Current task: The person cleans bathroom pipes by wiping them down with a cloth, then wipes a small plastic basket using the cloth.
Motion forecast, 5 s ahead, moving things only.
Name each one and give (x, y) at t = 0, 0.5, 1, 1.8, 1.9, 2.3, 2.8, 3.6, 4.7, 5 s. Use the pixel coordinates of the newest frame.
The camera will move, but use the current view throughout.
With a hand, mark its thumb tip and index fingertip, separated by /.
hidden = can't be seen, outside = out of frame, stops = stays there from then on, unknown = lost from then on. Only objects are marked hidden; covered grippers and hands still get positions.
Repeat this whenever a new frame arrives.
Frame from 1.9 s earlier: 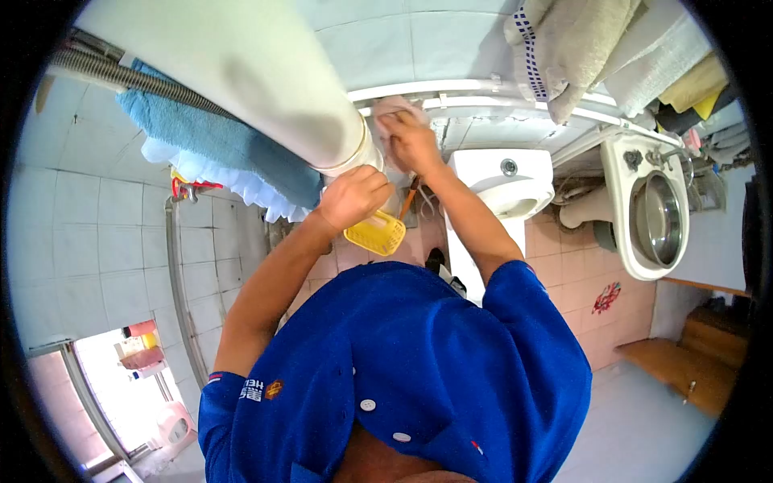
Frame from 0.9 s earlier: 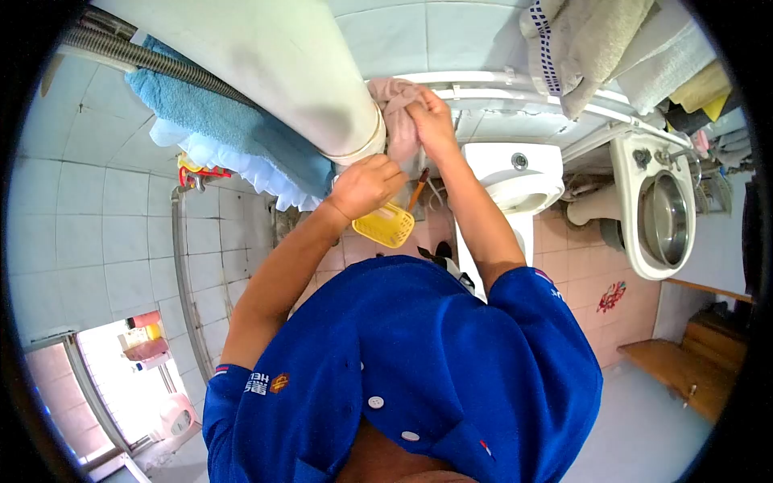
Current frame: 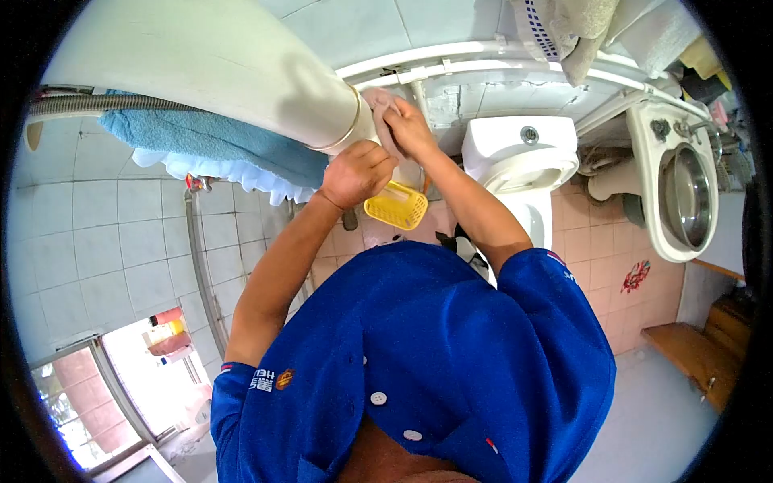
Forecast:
pink cloth: (384, 117) (384, 109) (399, 117) (400, 162) (405, 121) (409, 183) (383, 199) (407, 197) (410, 159) (409, 153)
left hand: (387, 172)/(393, 164) (387, 174)/(394, 166) (387, 177)/(391, 172) (386, 170)/(394, 163) (388, 169)/(395, 163) (409, 210)/(406, 205) (372, 202)/(379, 194) (391, 257)/(396, 240) (365, 169)/(370, 158) (368, 169)/(371, 151)
right hand: (384, 113)/(377, 105) (393, 128)/(386, 122) (394, 151)/(389, 140) (403, 158)/(397, 147) (395, 148)/(389, 136) (412, 175)/(400, 167) (388, 214)/(381, 207) (423, 187)/(417, 181) (410, 142)/(402, 131) (409, 145)/(399, 135)

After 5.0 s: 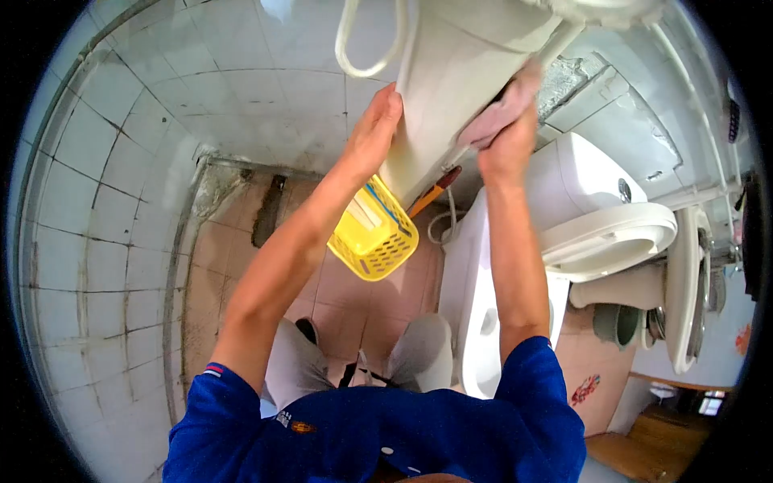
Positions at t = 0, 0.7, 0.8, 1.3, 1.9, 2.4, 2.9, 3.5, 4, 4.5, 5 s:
pink cloth: (502, 109) (421, 66) (433, 81) (494, 110) (437, 190) (430, 193) (425, 194) (420, 210) hidden hidden hidden
left hand: (396, 94)/(401, 84) (385, 94)/(401, 85) (385, 94)/(401, 83) (401, 104)/(402, 89) (394, 117)/(397, 98) (355, 141)/(358, 134) (307, 184)/(315, 181) (331, 220)/(340, 215) (350, 231)/(364, 231) (331, 220)/(341, 217) (329, 187)/(342, 182)
right hand: (525, 87)/(501, 66) (401, 110)/(396, 96) (401, 120)/(391, 104) (485, 113)/(500, 87) (443, 152)/(428, 152) (440, 159)/(425, 156) (433, 177)/(421, 170) (418, 219)/(412, 216) (402, 225)/(410, 218) (430, 205)/(435, 204) (439, 192)/(450, 184)

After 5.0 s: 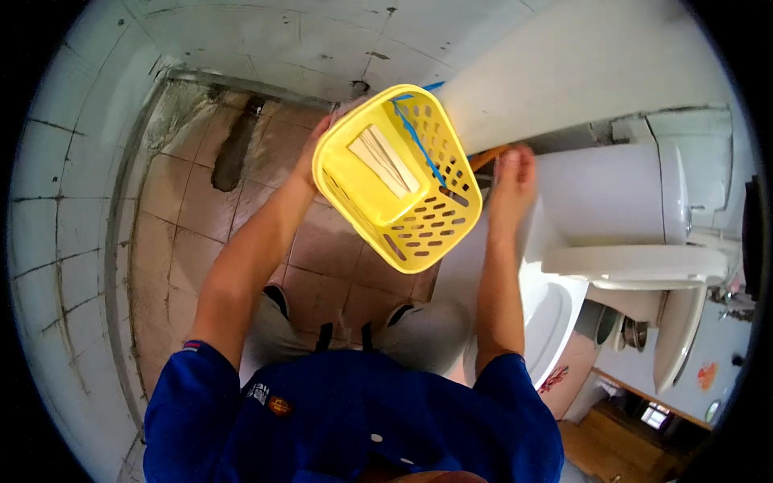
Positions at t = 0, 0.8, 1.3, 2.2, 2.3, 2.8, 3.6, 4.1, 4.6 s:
pink cloth: hidden (372, 118) (363, 138) (432, 143) (442, 144) (498, 153) (453, 181) (390, 245) (428, 244)
yellow plastic basket: (397, 176) (397, 176) (397, 176) (397, 176) (397, 176) (378, 166) (402, 171) (384, 152) (383, 157)
left hand: (338, 114)/(358, 110) (398, 132)/(408, 131) (386, 145)/(387, 135) (400, 178)/(413, 170) (398, 181)/(413, 173) (364, 180)/(386, 175) (300, 148)/(336, 133) (296, 128)/(334, 121) (315, 147)/(331, 125)
right hand: (509, 155)/(517, 147) (584, 129)/(591, 94) (583, 127)/(597, 93) (486, 162)/(478, 154) (450, 184)/(442, 179) (510, 161)/(516, 151) (452, 178)/(440, 169) (413, 217)/(393, 207) (419, 237)/(415, 220)

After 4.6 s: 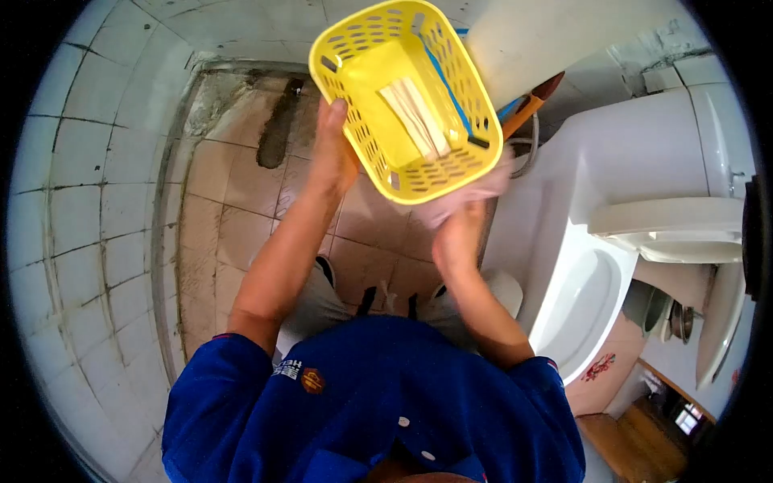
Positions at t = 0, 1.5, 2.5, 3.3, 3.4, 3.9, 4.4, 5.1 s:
pink cloth: (465, 197) (535, 164) (481, 210) (414, 98) (390, 87) (389, 125) (430, 28) (406, 20)
folded white paper tissues: (414, 118) (414, 118) (415, 141) (334, 93) (337, 98) (326, 96) (359, 118) (395, 140)
left hand: (340, 98)/(358, 83) (364, 127)/(343, 76) (408, 116)/(417, 109) (360, 120)/(341, 105) (361, 125)/(344, 109) (353, 119)/(333, 97) (368, 136)/(348, 94) (384, 155)/(362, 102)
right hand: (455, 189)/(452, 174) (568, 183)/(570, 157) (511, 213)/(506, 190) (446, 123)/(442, 85) (401, 94)/(398, 58) (416, 120)/(410, 97) (473, 31)/outside (407, 0)/outside

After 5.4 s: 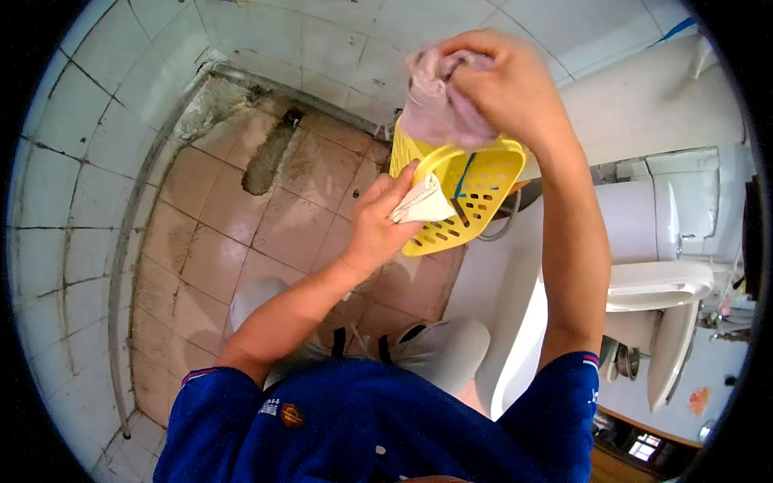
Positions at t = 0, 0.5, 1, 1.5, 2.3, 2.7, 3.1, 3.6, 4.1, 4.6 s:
pink cloth: (442, 103) (536, 135) (499, 247) (513, 212) (506, 217) (527, 207) (511, 222) (502, 215) (442, 239) (424, 255)
yellow plastic basket: (457, 187) (438, 178) (438, 167) (453, 163) (456, 162) (450, 161) (456, 161) (453, 154) (453, 151) (456, 158)
folded white paper tissues: (423, 202) (367, 155) (355, 140) (391, 150) (387, 134) (382, 128) (388, 142) (395, 146) (391, 144) (388, 143)
left hand: (417, 217)/(411, 165) (391, 171)/(391, 158) (374, 144)/(376, 144) (412, 182)/(394, 141) (412, 168)/(397, 133) (405, 169)/(392, 130) (417, 170)/(393, 132) (423, 180)/(392, 132) (423, 177)/(390, 132) (416, 175)/(386, 131)
right hand: (455, 76)/(441, 60) (569, 150)/(570, 121) (518, 250)/(526, 227) (523, 216)/(534, 193) (515, 234)/(528, 220) (511, 234)/(529, 217) (515, 237)/(530, 222) (497, 237)/(514, 221) (474, 249)/(486, 228) (448, 264)/(460, 245)

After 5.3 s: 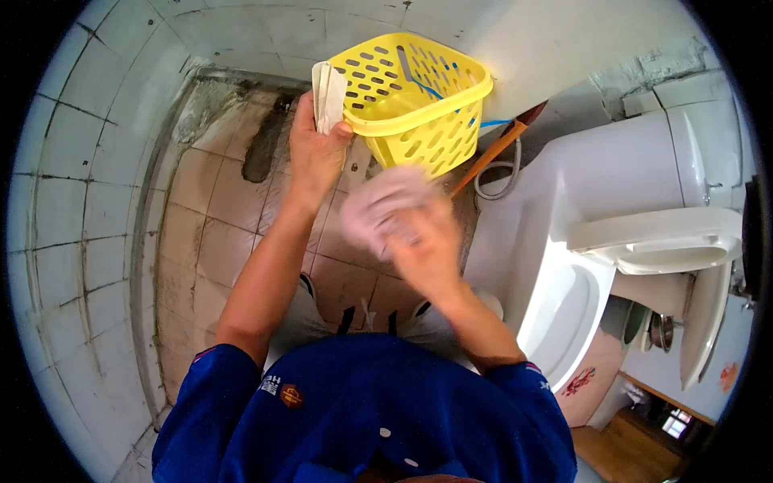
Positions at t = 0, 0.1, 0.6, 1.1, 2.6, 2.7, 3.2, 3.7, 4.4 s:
pink cloth: (384, 208) (357, 241) (425, 219) (394, 224) (348, 145) (333, 123) (364, 179) (397, 204) (474, 102)
yellow plastic basket: (413, 103) (411, 107) (406, 108) (410, 105) (375, 93) (378, 89) (384, 74) (396, 90) (394, 107)
folded white paper tissues: (329, 97) (330, 97) (332, 98) (334, 105) (299, 116) (287, 108) (314, 147) (337, 125) (365, 147)
left hand: (351, 126)/(334, 88) (354, 126)/(336, 88) (360, 130)/(336, 92) (367, 134)/(339, 101) (319, 111)/(320, 105) (319, 105)/(322, 103) (341, 167)/(342, 140) (346, 130)/(357, 130) (376, 177)/(377, 154)
right hand: (401, 231)/(402, 215) (386, 242)/(383, 223) (445, 211)/(448, 197) (427, 223)/(444, 169) (388, 159)/(400, 138) (390, 159)/(402, 139) (360, 207)/(392, 134) (390, 218)/(401, 159) (493, 120)/(495, 76)

